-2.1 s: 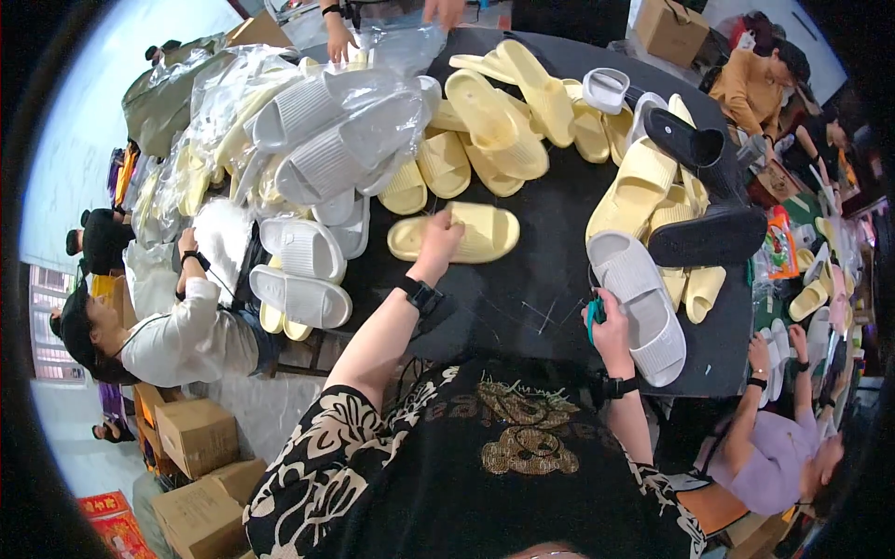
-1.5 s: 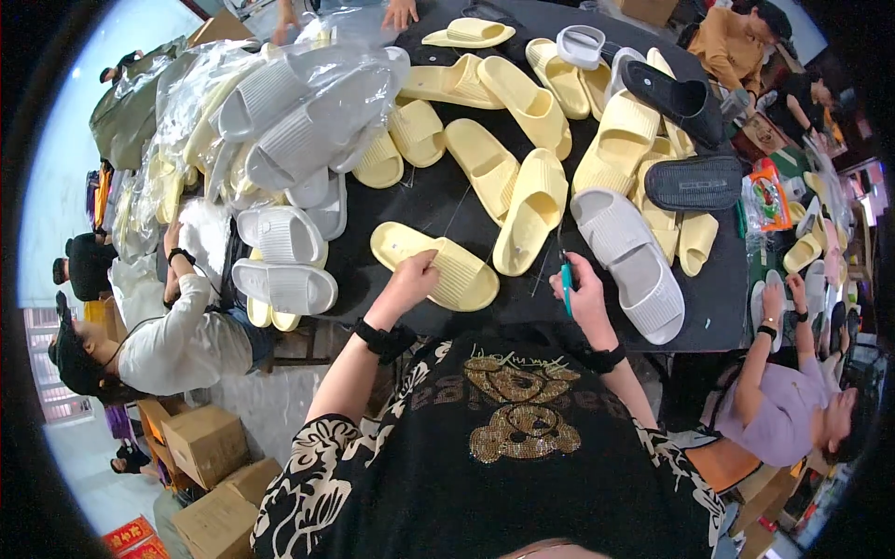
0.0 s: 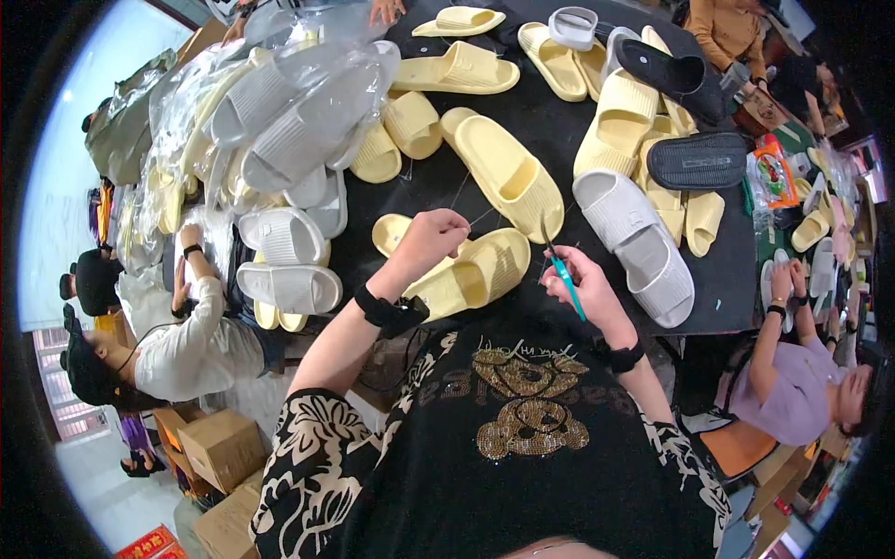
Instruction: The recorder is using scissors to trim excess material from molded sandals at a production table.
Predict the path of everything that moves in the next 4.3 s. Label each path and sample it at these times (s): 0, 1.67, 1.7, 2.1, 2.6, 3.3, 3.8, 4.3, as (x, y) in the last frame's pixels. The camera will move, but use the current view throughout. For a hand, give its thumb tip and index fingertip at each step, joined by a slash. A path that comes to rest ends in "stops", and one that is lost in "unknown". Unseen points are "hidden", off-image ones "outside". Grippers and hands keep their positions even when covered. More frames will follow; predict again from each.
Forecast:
teal-handled scissors: (558, 263) (560, 224) (566, 231) (570, 225) (586, 223) (560, 225) (555, 235) (540, 229)
yellow slide sandal: (468, 275) (468, 275) (468, 275) (475, 291) (443, 275) (366, 199) (361, 150) (385, 136)
yellow slide sandal: (510, 176) (501, 168) (510, 170) (511, 183) (514, 183) (453, 233) (450, 230) (430, 203)
left hand: (465, 236)/(467, 233) (355, 331)/(355, 335) (363, 340)/(361, 345) (423, 309)/(416, 301) (412, 291)/(412, 287) (417, 260)/(405, 239) (447, 237)/(412, 216) (486, 226)/(451, 196)
right hand: (550, 279)/(551, 251) (549, 217)/(553, 209) (554, 216)/(557, 209) (561, 209)/(563, 205) (577, 206)/(576, 199) (548, 228)/(548, 209) (545, 229)/(542, 219) (522, 219)/(514, 211)

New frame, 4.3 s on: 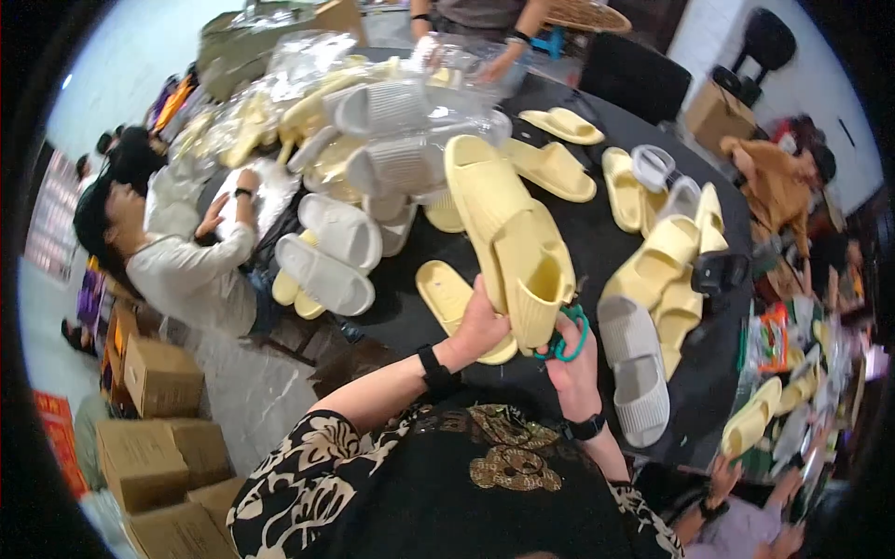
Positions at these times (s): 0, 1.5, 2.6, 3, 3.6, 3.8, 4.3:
teal-handled scissors: (568, 327) (559, 327) (421, 320) (422, 317) (442, 310) (467, 310) (528, 341)
yellow slide sandal: (488, 203) (607, 250) stops
yellow slide sandal: (536, 274) (624, 301) stops
left hand: (525, 308)/(508, 273) (579, 320)/(582, 329) (427, 300)/(443, 299) (422, 296)/(439, 297) (450, 292)/(465, 291) (470, 290)/(486, 292) (530, 325)/(536, 326)
right hand: (558, 314)/(553, 305) (559, 352)/(577, 315) unknown

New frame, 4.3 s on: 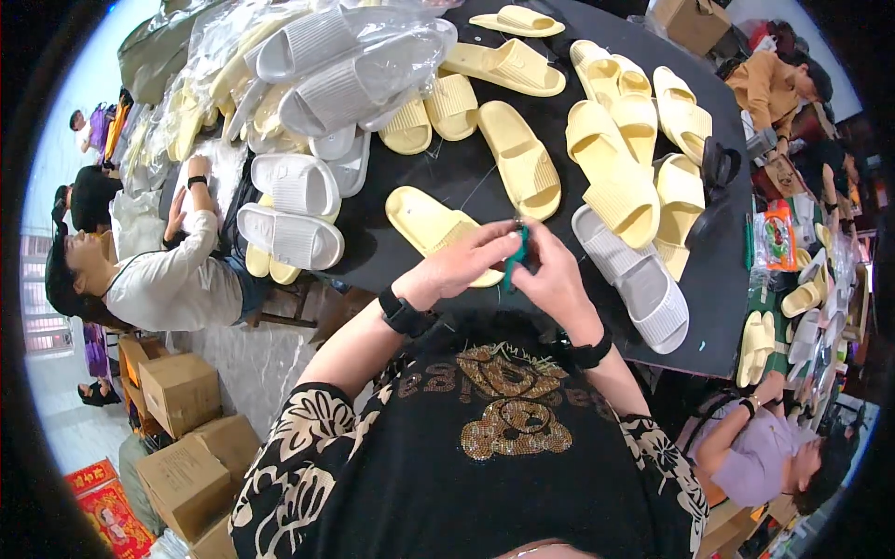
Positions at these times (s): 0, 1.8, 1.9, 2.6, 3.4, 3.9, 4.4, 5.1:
teal-handled scissors: (516, 252) (554, 214) (555, 212) (562, 207) (591, 217) (598, 228) (612, 224) (586, 222)
yellow slide sandal: (519, 159) (516, 175) (515, 174) (516, 164) (527, 171) (528, 192) (537, 195) (518, 227)
left hand: (514, 233)/(523, 233) (384, 282)/(384, 280) (381, 289)/(381, 288) (433, 273)/(430, 246) (437, 254)/(423, 232) (426, 246)/(433, 208) (403, 247)/(392, 241) (406, 231)/(401, 214)
right hand: (512, 265)/(523, 219) (540, 215)/(552, 202) (541, 212)/(552, 200) (548, 200)/(556, 196) (578, 210)/(583, 201) (584, 226)/(589, 210) (594, 225)/(613, 207) (573, 232)/(586, 204)

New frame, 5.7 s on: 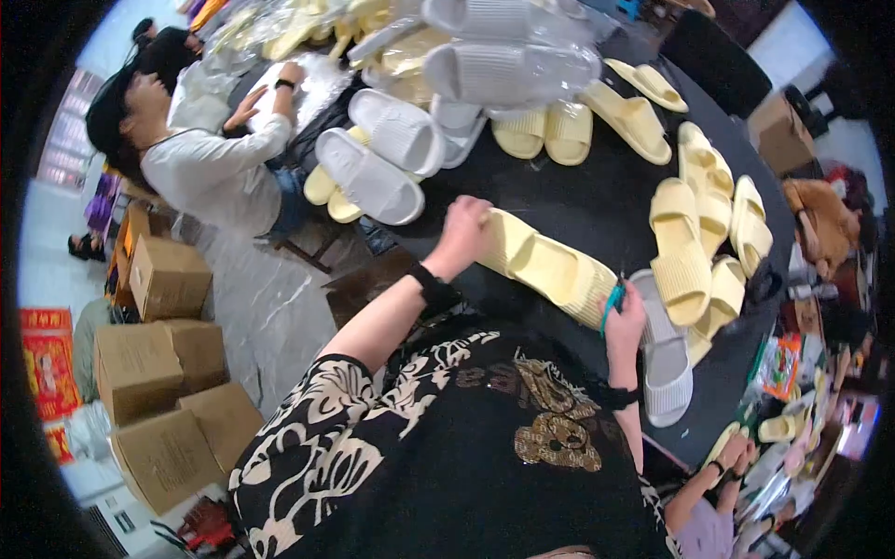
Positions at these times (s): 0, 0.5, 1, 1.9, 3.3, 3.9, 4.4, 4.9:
teal-handled scissors: (617, 295) (606, 301) (740, 345) (704, 315) (543, 288) (534, 269) (566, 253) (569, 251)
yellow slide sandal: (515, 246) (516, 251) (742, 203) (741, 257) stops
yellow slide sandal: (572, 281) (571, 292) (740, 279) (725, 286) (706, 294) stops
gray slide sandal: (369, 176) (369, 176) (369, 176) (392, 195) (486, 257) stops
gray slide sandal: (397, 131) (397, 131) (397, 131) (399, 140) (529, 216) (529, 216) (523, 212) (526, 218)
left hand: (487, 221)/(488, 204) (480, 228)/(491, 223) (466, 162)/(461, 145) (397, 149)/(386, 141) (500, 230)/(500, 231) (501, 229)/(503, 231) (477, 212)/(481, 213) (444, 253)/(447, 255)
right hand: (601, 299)/(620, 282) (592, 306)/(610, 289) (746, 327)/(759, 325) (696, 308)/(709, 297) (535, 297)/(541, 273) (524, 274)/(518, 273) (551, 252)/(562, 240) (554, 248)/(562, 241)

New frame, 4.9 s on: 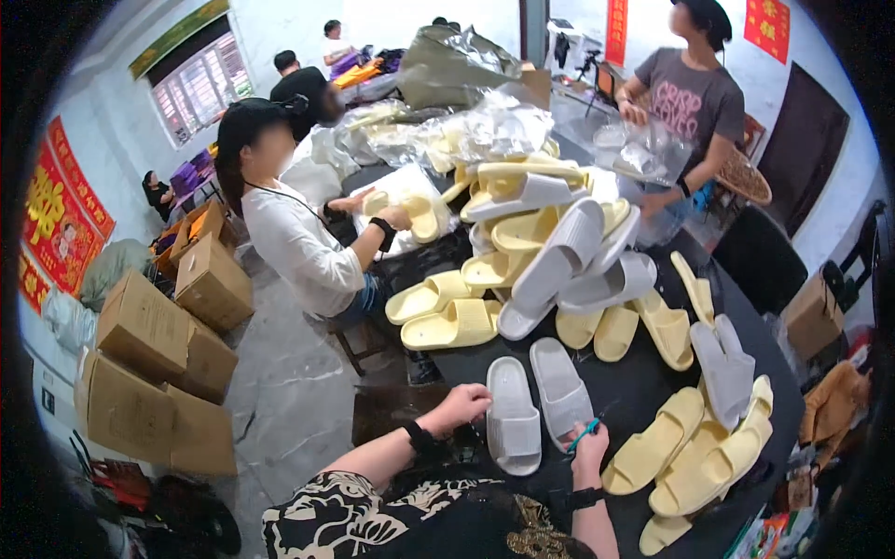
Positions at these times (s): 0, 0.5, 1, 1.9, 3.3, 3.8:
teal-handled scissors: (589, 428) (618, 434) (621, 440) (622, 451) (627, 477) outside
gray slide sandal: (513, 415) (513, 415) (513, 415) (519, 409) (542, 421) (760, 477)
gray slide sandal: (562, 393) (594, 388) (593, 390) (591, 421) (593, 456) (720, 521)
left hand: (489, 401)/(490, 403) (459, 350)/(464, 348) (401, 374)/(402, 370) (510, 414)/(495, 424) (538, 397)/(557, 388) (536, 324)/(538, 316)
right hand: (577, 422)/(585, 418) (610, 428)/(622, 423) (613, 432)/(624, 427) (611, 452)/(633, 443) (617, 479)/(638, 462) (690, 555)/(698, 554)

